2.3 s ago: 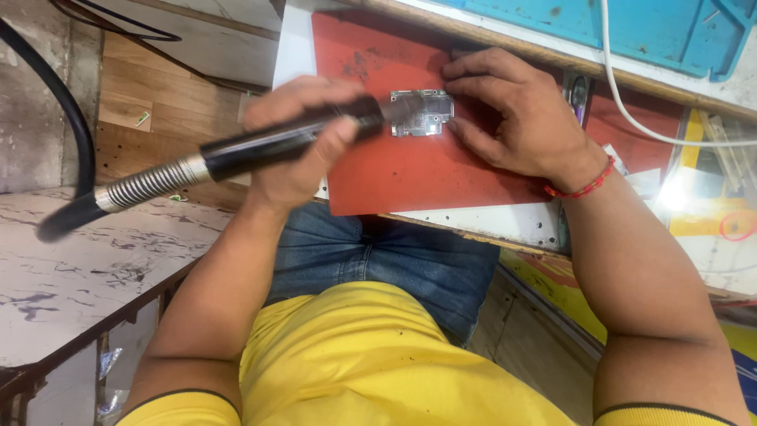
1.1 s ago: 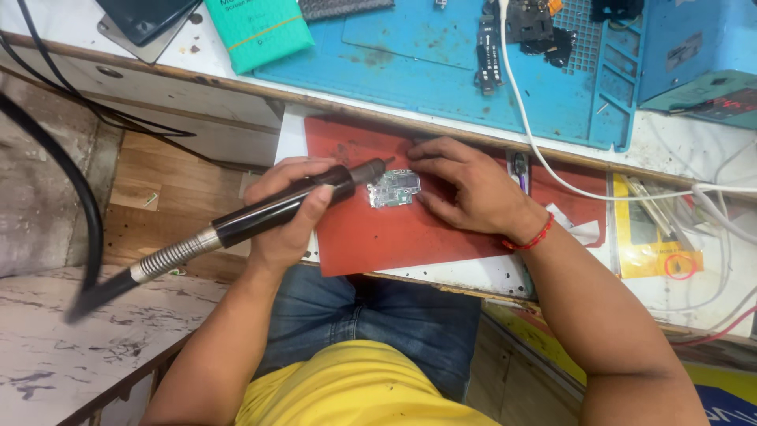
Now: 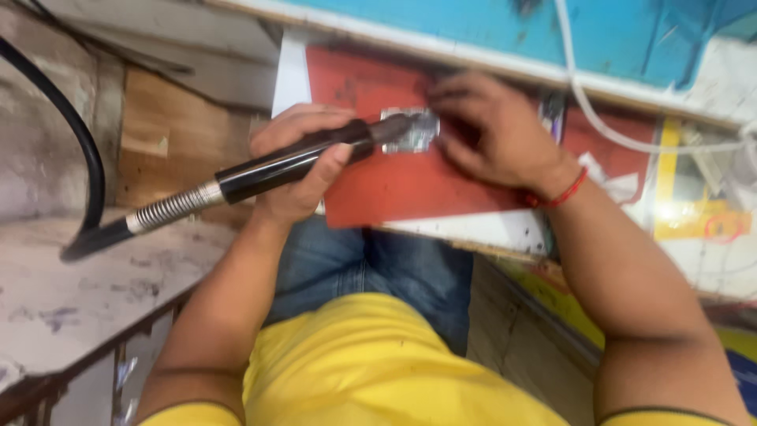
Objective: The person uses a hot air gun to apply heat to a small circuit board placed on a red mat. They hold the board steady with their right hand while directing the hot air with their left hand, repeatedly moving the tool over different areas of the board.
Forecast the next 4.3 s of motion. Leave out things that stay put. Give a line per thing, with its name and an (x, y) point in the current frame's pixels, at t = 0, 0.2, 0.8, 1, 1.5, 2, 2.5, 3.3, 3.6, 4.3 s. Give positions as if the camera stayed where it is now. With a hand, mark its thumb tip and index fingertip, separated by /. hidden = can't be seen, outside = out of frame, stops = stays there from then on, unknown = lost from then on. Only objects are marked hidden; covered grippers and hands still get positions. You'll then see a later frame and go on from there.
black hot air gun: (274, 168) (278, 180) (263, 164) (259, 167) (264, 163) (274, 173) (263, 169) (277, 168) (263, 171) (266, 167)
small circuit board: (409, 130) (410, 136) (407, 137) (406, 138) (412, 132) (412, 133) (412, 136) (417, 143) stops
left hand: (348, 149)/(342, 122) (355, 170)/(356, 143) (342, 147)/(338, 119) (326, 139)/(321, 115) (333, 138)/(334, 118) (348, 156)/(346, 129) (330, 154)/(336, 132) (347, 169)/(349, 146) (324, 169)/(327, 143) (328, 162)/(328, 139)
right hand: (443, 142)/(433, 105) (445, 149)/(431, 116) (441, 147)/(430, 115) (441, 148)/(430, 116) (445, 142)/(435, 109) (445, 142)/(434, 105) (453, 150)/(439, 115) (448, 165)/(438, 123) (445, 165)/(433, 128) (451, 152)/(439, 122)

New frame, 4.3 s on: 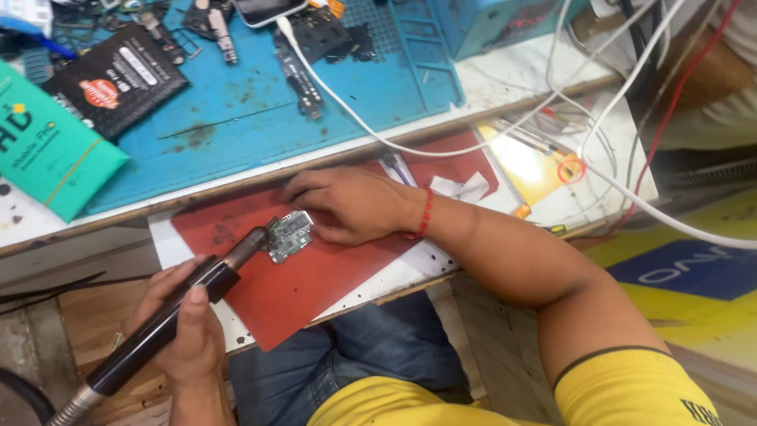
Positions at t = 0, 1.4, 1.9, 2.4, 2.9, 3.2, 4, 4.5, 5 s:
black hot air gun: (151, 337) (176, 344) (163, 339) (176, 349) (168, 345) (180, 346) (185, 348) (162, 349) (194, 344)
left hand: (210, 300)/(206, 277) (225, 289)/(211, 269) (221, 290)/(205, 267) (226, 291)/(212, 270) (214, 292)/(207, 272) (228, 293)/(223, 273) (238, 294)/(224, 273) (213, 294)/(207, 274) (243, 290)/(232, 272)

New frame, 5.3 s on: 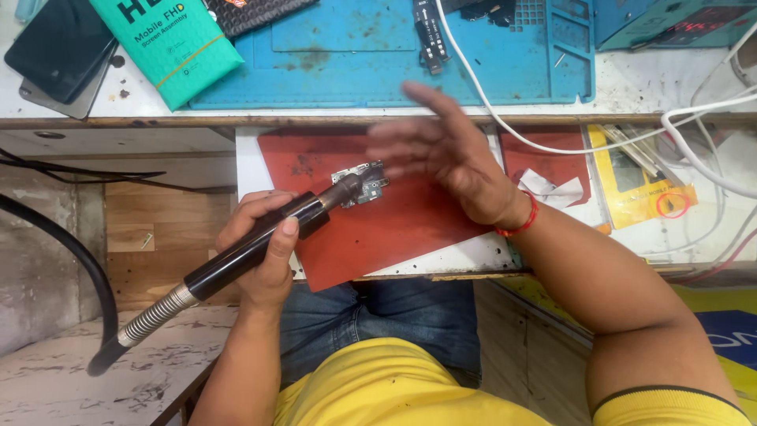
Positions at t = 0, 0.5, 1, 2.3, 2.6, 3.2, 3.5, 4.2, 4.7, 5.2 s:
black hot air gun: (239, 257) (251, 263) (252, 268) (254, 263) (251, 265) (237, 260) (249, 264) (242, 260) (247, 262) (252, 262)
left hand: (292, 222)/(284, 201) (307, 229)/(297, 210) (307, 230)/(295, 209) (314, 229)/(299, 208) (306, 223)/(290, 205) (305, 223)/(287, 202) (315, 233)/(301, 209) stops
right hand: (452, 181)/(401, 101) (395, 177)/(376, 156) (394, 190)/(376, 157) (393, 184)/(373, 154) stops

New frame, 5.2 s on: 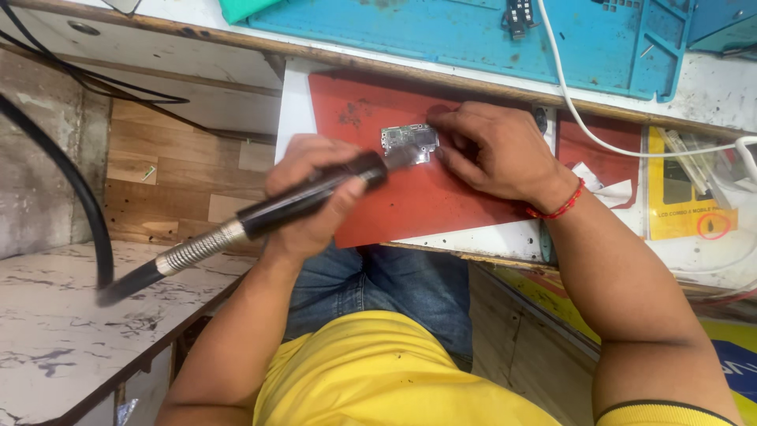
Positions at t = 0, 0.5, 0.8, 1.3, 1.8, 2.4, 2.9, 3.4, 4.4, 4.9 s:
black hot air gun: (290, 202) (291, 201) (284, 205) (275, 194) (283, 193) (283, 196) (284, 194) (286, 196) (288, 200) (290, 204)
left hand: (359, 181)/(348, 153) (361, 177)/(349, 153) (352, 173)/(338, 149) (345, 169)/(336, 146) (348, 165)/(334, 141) (356, 174)/(342, 146) (362, 177)/(351, 149) (360, 174)/(347, 148) (356, 175)/(344, 153) (359, 181)/(348, 156)

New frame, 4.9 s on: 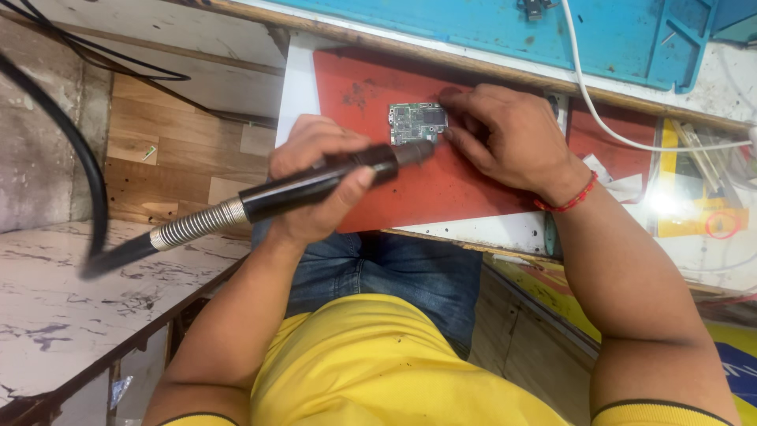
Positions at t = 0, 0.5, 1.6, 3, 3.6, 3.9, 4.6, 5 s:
black hot air gun: (296, 191) (293, 188) (286, 179) (294, 193) (282, 182) (283, 183) (286, 184) (279, 183)
small circuit board: (418, 124) (413, 132) (413, 132) (412, 139) (416, 141) (416, 142) (416, 141) (420, 136)
left hand: (368, 169)/(357, 144) (366, 163)/(352, 138) (366, 158)/(354, 131) (365, 172)/(356, 144) (350, 163)/(345, 136) (355, 164)/(347, 135) (355, 164)/(347, 135) (352, 157)/(347, 140)
right hand: (453, 133)/(446, 103) (450, 140)/(442, 109) (451, 138)/(442, 105) (449, 146)/(440, 113) (452, 149)/(445, 118) (450, 149)/(443, 119) (446, 153)/(439, 99) (454, 150)/(447, 123)

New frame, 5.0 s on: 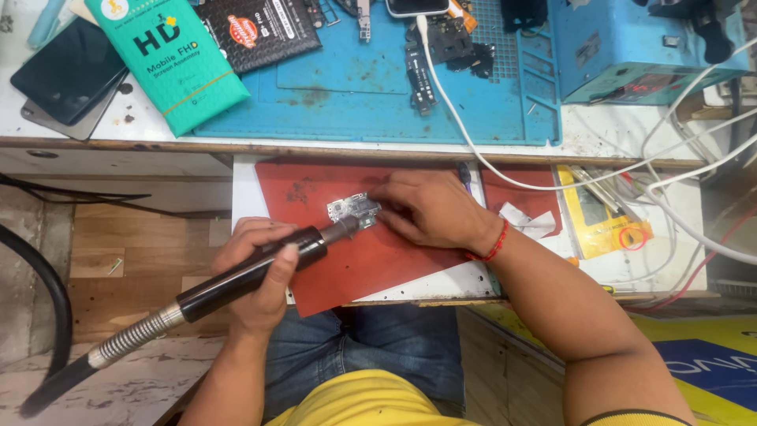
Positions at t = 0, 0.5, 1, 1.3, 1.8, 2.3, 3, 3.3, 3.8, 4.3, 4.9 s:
black hot air gun: (232, 283) (245, 285) (247, 283) (231, 272) (222, 277) (227, 272) (226, 274) (241, 281) (242, 283) (252, 292) (238, 276)
left hand: (294, 245)/(288, 231) (305, 246)/(290, 227) (306, 248)/(292, 227) (295, 238)/(280, 221) (277, 246)/(269, 223) (288, 237)/(277, 215) (292, 239)/(278, 222) (300, 246)/(285, 224) (301, 246)/(289, 229) (307, 253)/(293, 235) (305, 247)/(290, 224)
right hand: (385, 218)/(373, 197) (384, 206)/(372, 186) (382, 208)/(373, 186) (382, 207)/(373, 187) (409, 199)/(380, 183) (389, 202)/(371, 175) (381, 203)/(369, 182) (383, 201)/(371, 180) (382, 213)/(368, 188) (384, 206)/(369, 183) (383, 204)/(368, 181)

